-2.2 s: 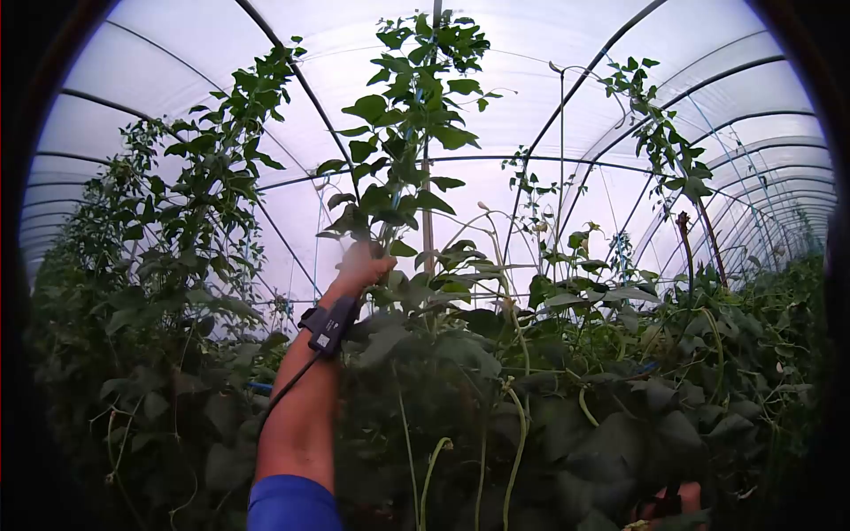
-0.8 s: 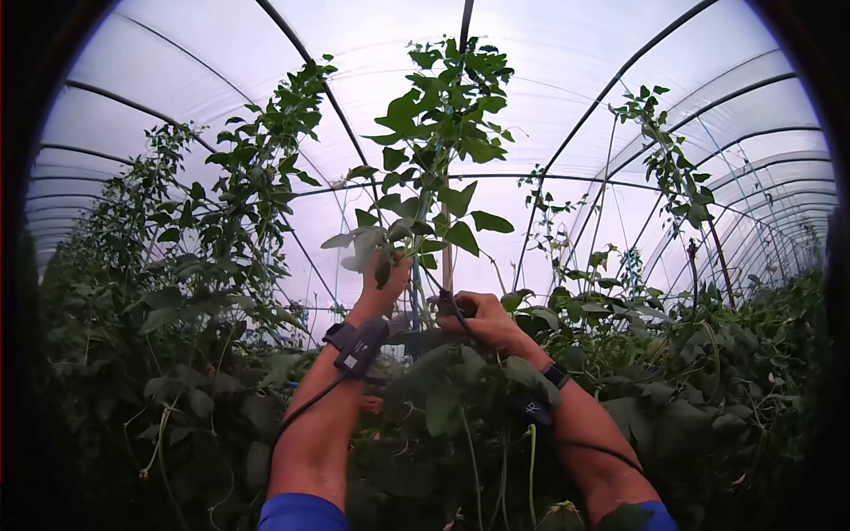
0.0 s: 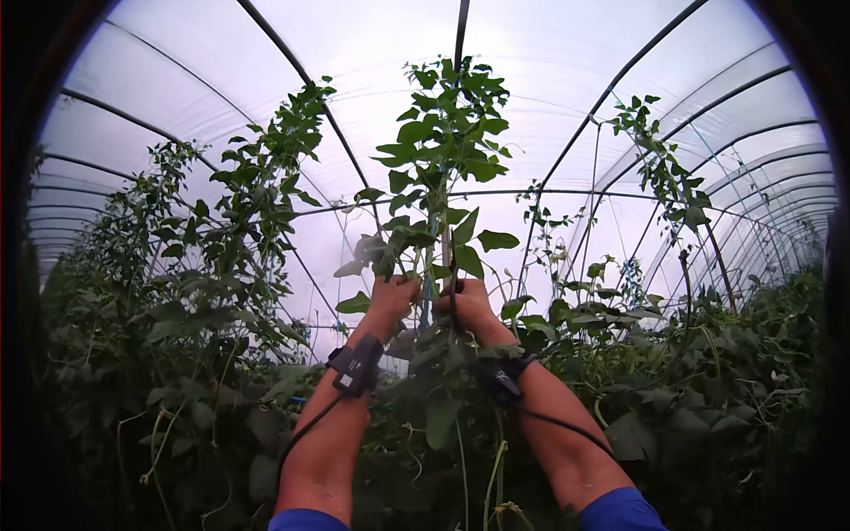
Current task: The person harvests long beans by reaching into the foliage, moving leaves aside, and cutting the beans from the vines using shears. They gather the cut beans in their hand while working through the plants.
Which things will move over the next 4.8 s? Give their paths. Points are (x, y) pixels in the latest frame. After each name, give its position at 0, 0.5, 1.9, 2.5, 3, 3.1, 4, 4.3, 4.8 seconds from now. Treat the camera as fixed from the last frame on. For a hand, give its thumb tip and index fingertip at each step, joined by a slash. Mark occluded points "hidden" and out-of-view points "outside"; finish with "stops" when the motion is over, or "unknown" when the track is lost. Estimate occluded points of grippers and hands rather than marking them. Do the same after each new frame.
black shears: (453, 281) (496, 289) (439, 306) (440, 312) (451, 296) (442, 289) (467, 327) (449, 329) (464, 322)
bunch of leafy bean vines: (432, 212) (449, 208) (430, 224) (434, 232) (431, 225) (430, 223) (442, 212) stops
left hand: (419, 276)/(419, 286) (443, 289)/(439, 285) (415, 285)/(411, 288) (414, 304)/(416, 291) (413, 288)/(412, 284) (415, 281)/(412, 283) (424, 288)/(423, 284) (423, 275)/(427, 280) (427, 274)/(430, 287)
right hand: (436, 302)/(443, 298) (474, 311)/(467, 304) (421, 317)/(422, 327) (425, 323)/(423, 334) (429, 304)/(437, 300) (423, 302)/(432, 288) (445, 356)/(441, 332) (431, 342)/(433, 331) (443, 340)/(437, 334)

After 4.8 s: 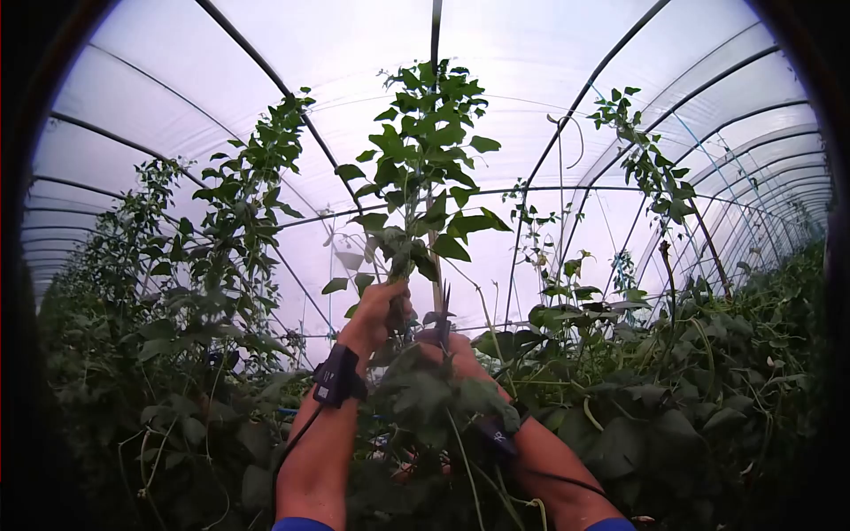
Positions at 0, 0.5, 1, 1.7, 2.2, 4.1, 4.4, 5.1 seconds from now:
black shears: (442, 328) (436, 280) (441, 271) (461, 325) (444, 323) (431, 414) (431, 416) (434, 404)
bunch of leafy bean vines: (417, 223) (414, 222) (416, 227) (429, 282) (403, 308) (432, 323) stops
left hand: (404, 282)/(407, 294) (420, 289)/(421, 303) (434, 301)/(424, 312) (447, 370)/(436, 357) (427, 406)/(419, 417) (423, 361)/(429, 357) (420, 356)/(416, 357) (413, 357)/(411, 361)
right hand: (421, 347)/(416, 341) (422, 276)/(421, 277) (436, 256)/(433, 261) (443, 321)/(441, 324) (424, 337)/(414, 336) (425, 417)/(432, 400) (426, 420)/(434, 401) (420, 424)/(433, 398)

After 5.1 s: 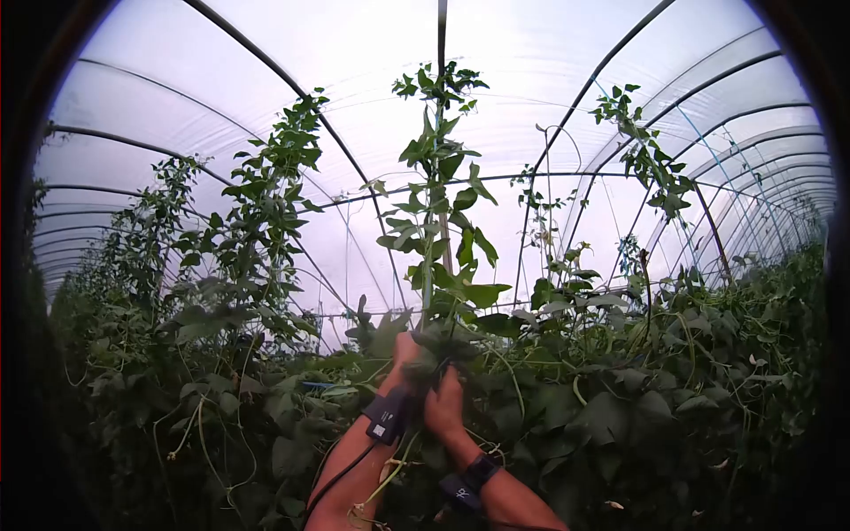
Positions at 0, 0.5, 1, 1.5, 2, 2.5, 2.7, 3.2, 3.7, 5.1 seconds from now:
black shears: (441, 370) (476, 424) (511, 475) (542, 516) (598, 458) (513, 476) (537, 491) outside outside outside
bunch of leafy bean vines: (436, 305) (432, 347) (430, 349) (445, 400) (468, 435) (449, 448) (460, 469) (525, 479) (571, 494) (597, 527)
left hand: (425, 333)/(423, 337) (429, 405)/(430, 397) (426, 371)/(438, 379) (452, 484)/(460, 491) (507, 524)/(508, 515) outside outside outside outside outside
right hand: (430, 386)/(441, 365) (439, 461)/(446, 434) (450, 472)/(444, 452) (532, 524)/(536, 512) (575, 459)/(564, 459) (489, 478)/(480, 471) (510, 505)/(501, 485) (593, 522)/(581, 511) outside/(613, 506) outside

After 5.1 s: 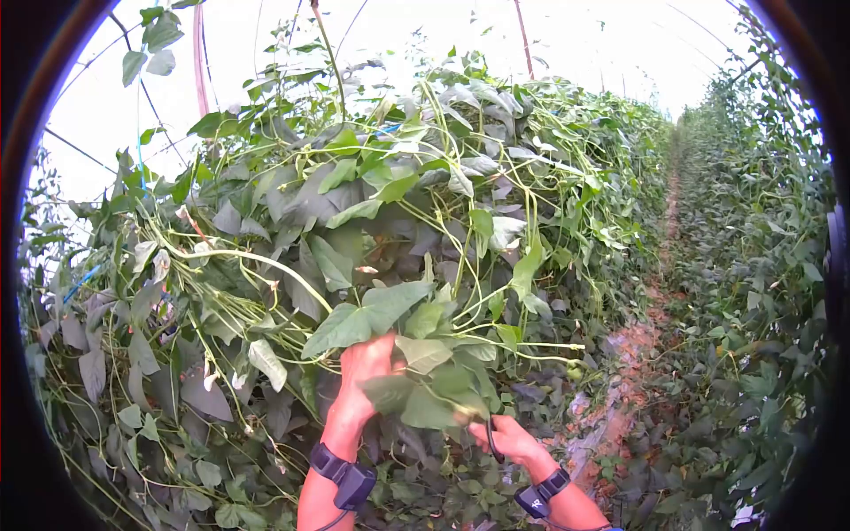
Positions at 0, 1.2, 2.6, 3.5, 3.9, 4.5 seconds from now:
black shears: (490, 433) (482, 404) (480, 410) (485, 411) (455, 411) (464, 407)
bunch of leafy bean vines: (385, 332) (391, 336) (386, 347) (364, 364) (361, 367) (339, 390)
left hand: (398, 364)/(395, 346) (405, 357)/(407, 343) (415, 368)/(405, 342) (389, 389)/(377, 373) (383, 400)/(376, 388) (346, 412)/(341, 399)
right hand: (472, 423)/(478, 433) (455, 410)/(469, 374) (473, 400)/(473, 392) (468, 403)/(473, 428) (430, 413)/(438, 416) (441, 412)/(440, 429)

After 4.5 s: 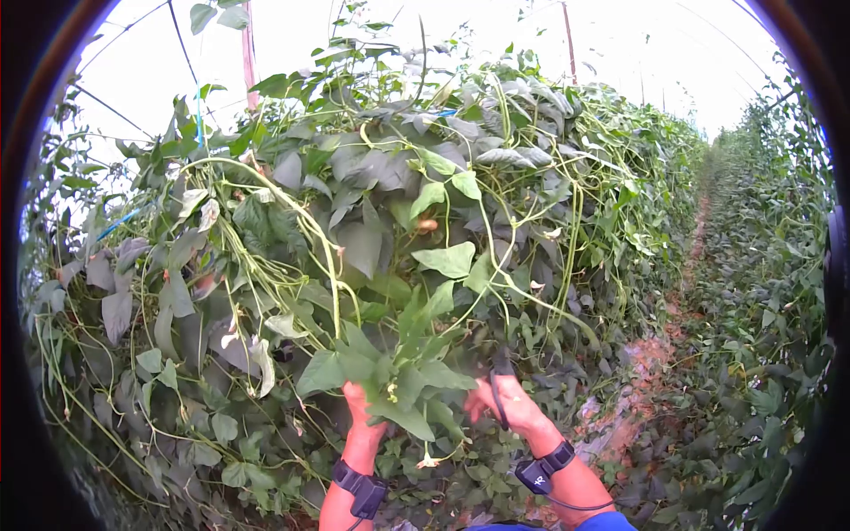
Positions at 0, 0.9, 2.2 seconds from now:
black shears: (499, 378) (529, 353) (255, 193)
bunch of leafy bean vines: (379, 352) (324, 376) (243, 323)
left hand: (383, 374)/(379, 361) (339, 435)/(335, 430) (322, 453)/(297, 432)
right hand: (478, 380)/(472, 399) (519, 337)/(503, 354) (238, 206)/(248, 213)

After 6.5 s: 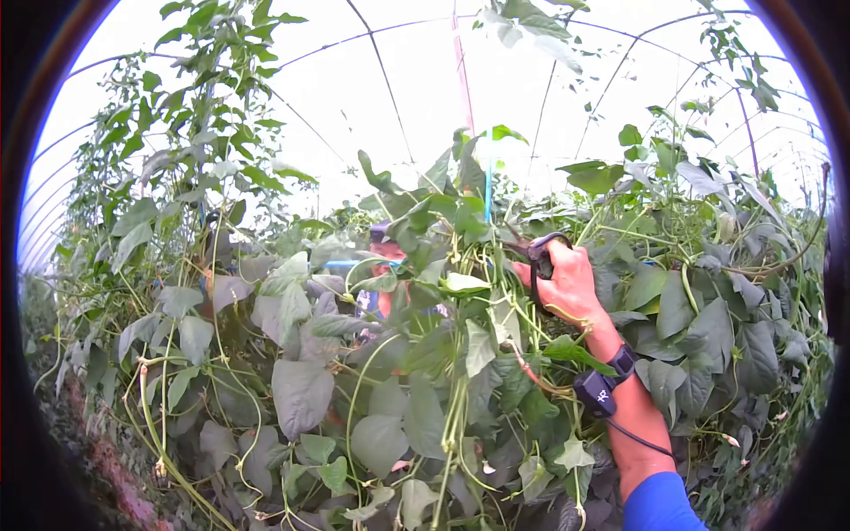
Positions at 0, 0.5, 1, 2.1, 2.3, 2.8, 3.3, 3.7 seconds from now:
black shears: hidden hidden (530, 257) (547, 252) (565, 233) (553, 76) (521, 15) (512, 8)
bunch of leafy bean vines: hidden hidden (447, 371) (502, 318) stops

